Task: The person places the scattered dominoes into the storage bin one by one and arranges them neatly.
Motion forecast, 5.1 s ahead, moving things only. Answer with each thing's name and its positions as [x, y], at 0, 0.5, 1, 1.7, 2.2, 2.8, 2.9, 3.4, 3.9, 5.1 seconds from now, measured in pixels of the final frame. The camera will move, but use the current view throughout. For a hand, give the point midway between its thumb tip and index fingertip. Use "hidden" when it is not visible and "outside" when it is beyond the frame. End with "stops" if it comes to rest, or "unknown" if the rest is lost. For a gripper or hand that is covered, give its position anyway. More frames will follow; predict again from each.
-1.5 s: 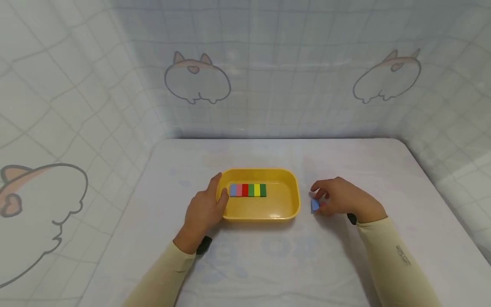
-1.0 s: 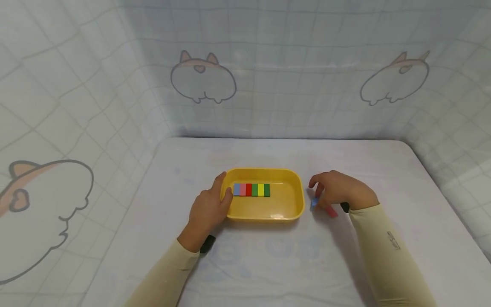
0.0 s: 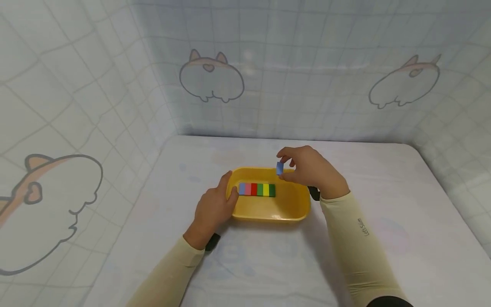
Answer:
light blue domino: [279, 168] [267, 173] [266, 178] [275, 189] [277, 189] [276, 190] stops
right hand: [273, 169] [260, 174] [260, 179] [267, 188] [272, 190] [269, 192] [269, 192] [269, 191] [268, 191] [300, 192]

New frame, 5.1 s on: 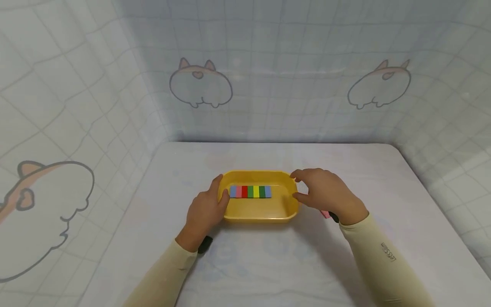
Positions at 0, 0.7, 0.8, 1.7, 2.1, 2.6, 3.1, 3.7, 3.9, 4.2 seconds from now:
pink domino: [325, 213] [325, 213] [325, 213] [325, 213] [325, 211] [323, 210] [321, 208] [308, 188] [296, 175] [279, 170]
right hand: [287, 189] [313, 212] [313, 213] [319, 211] [318, 210] [317, 210] [314, 208] [301, 188] [289, 176] [271, 170]

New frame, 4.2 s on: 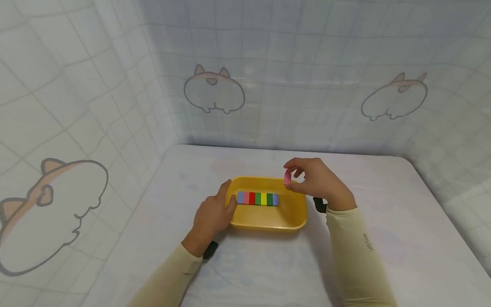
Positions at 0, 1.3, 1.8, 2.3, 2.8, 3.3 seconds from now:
pink domino: [288, 178] [275, 191] [278, 199] hidden hidden hidden
right hand: [280, 179] [267, 196] stops

